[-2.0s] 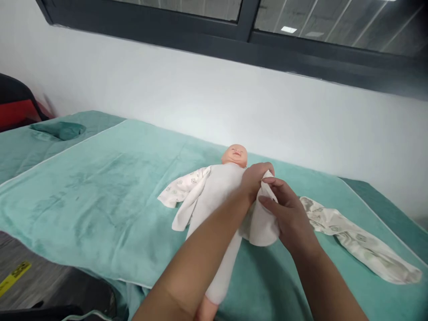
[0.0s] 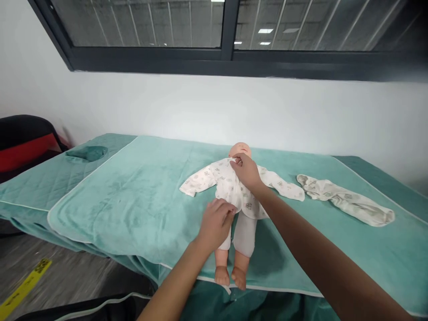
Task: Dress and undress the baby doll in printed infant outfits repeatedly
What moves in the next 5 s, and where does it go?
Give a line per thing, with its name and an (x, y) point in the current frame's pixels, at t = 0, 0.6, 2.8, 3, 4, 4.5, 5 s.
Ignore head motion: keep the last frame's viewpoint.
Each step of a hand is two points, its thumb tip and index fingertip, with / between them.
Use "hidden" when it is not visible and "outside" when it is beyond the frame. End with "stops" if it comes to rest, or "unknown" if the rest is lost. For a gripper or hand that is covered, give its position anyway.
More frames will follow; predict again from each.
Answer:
printed baby shirt: (235, 185) (245, 184) (252, 167) stops
printed baby pants: (344, 201) (344, 201) (344, 201) (352, 198) (299, 230) (256, 245) (249, 247)
left hand: (230, 211)/(234, 213) (207, 205)/(214, 198) (230, 181)/(226, 175) (226, 191)/(225, 186) (303, 189)/(277, 187) (254, 184)/(256, 181) (265, 201)/(261, 195)
right hand: (234, 163)/(234, 159) (257, 212)/(257, 215) (274, 186)/(272, 178) (308, 192)/(304, 189) (341, 181)/(310, 187) (296, 178)/(278, 184) unknown

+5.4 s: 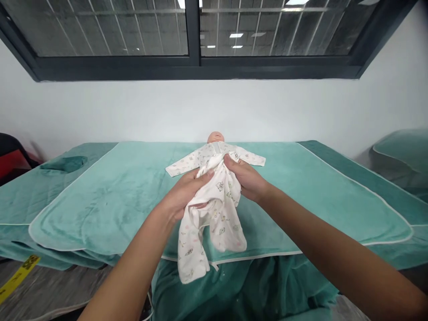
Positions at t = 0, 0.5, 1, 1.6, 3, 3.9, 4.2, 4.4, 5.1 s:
printed baby pants: (212, 210) (219, 219) (221, 224) (232, 212) (232, 181) (238, 188) (236, 188) (236, 188) (224, 210)
left hand: (215, 170)/(217, 175) (217, 179)/(222, 180) (222, 200)/(226, 197) (236, 186)/(232, 179) (224, 166)/(218, 170) (227, 188)/(220, 191) (219, 177)/(216, 182) (229, 187)/(223, 188) (211, 213)/(209, 217)
right hand: (223, 156)/(211, 163) (223, 189)/(213, 188) (235, 198)/(231, 196) (241, 191)/(233, 186) (223, 168)/(222, 169) (230, 187)/(226, 185) (227, 192)/(223, 193) (223, 184)/(218, 185) (221, 194)/(224, 199)

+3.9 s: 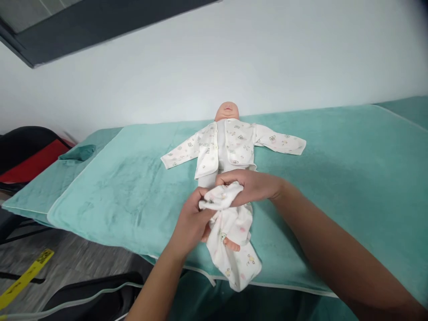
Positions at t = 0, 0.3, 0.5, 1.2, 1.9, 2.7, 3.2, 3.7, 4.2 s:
printed baby pants: (230, 227) (227, 227) (228, 229) (224, 245) (225, 229) (216, 222) (222, 213) (221, 208) (218, 210)
left hand: (222, 204)/(213, 205) (209, 187)/(208, 190) (223, 206)/(217, 201) (194, 243)/(194, 242) (194, 203)/(198, 202) (195, 215)/(196, 194) (190, 197)/(189, 194) (189, 197)/(186, 204) (193, 206)/(194, 216)
right hand: (224, 208)/(220, 200) (220, 216)/(217, 209) (214, 200)/(210, 197) (217, 206)/(221, 214) (224, 196)/(217, 194) (208, 213)/(213, 208) (213, 189)/(218, 193) (212, 190)/(213, 184) (208, 206)/(210, 200)

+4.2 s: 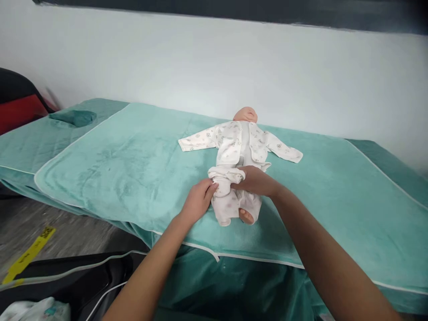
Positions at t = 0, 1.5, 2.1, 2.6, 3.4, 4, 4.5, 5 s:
printed baby pants: (233, 193) (235, 190) (235, 194) (235, 195) (237, 185) (238, 184) (238, 186) (239, 175)
left hand: (217, 185)/(213, 194) (193, 139)/(194, 143) (220, 172)/(219, 171) (221, 172)/(217, 175) (225, 153)/(222, 156) (226, 156)/(223, 156) (223, 153)/(219, 152) (222, 134)/(222, 137)
right hand: (230, 187)/(229, 184) (308, 156)/(305, 163) (258, 181)/(260, 180) (262, 183)/(265, 183) (262, 171)/(265, 177) (263, 160)/(264, 166) (264, 166)/(267, 171) (263, 136)/(266, 145)

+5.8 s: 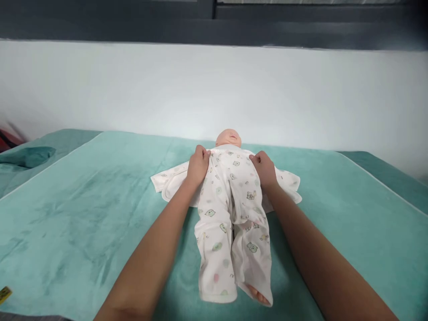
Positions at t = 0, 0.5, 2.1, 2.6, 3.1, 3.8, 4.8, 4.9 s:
printed baby pants: (233, 217) (233, 221) (234, 219) (234, 220) (231, 225) (228, 226) (227, 219) (227, 219)
left hand: (209, 153)/(207, 157) (213, 173)/(211, 175) (213, 170)/(213, 173) (217, 172)/(215, 173) (208, 174)/(208, 167) (211, 161)/(213, 161) unknown
right hand: (250, 155)/(258, 164) (252, 169)/(254, 177) (249, 173)/(254, 169) (250, 174)/(254, 168) unknown

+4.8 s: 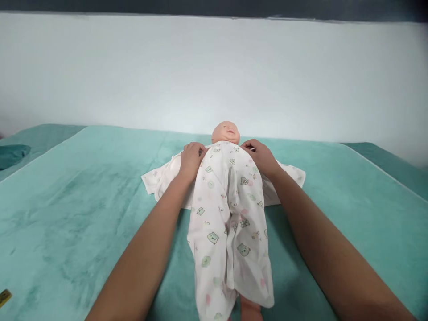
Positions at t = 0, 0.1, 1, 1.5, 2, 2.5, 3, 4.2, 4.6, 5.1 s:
printed baby pants: (229, 221) (229, 221) (230, 217) (229, 236) (230, 235) (232, 256) (232, 228) (237, 247) (235, 245) (235, 249)
right hand: (241, 148)/(242, 152) (242, 153)/(245, 158) (274, 204)/(271, 191) outside/(227, 318) outside/(221, 314) outside (274, 317)/(265, 305) outside outside outside

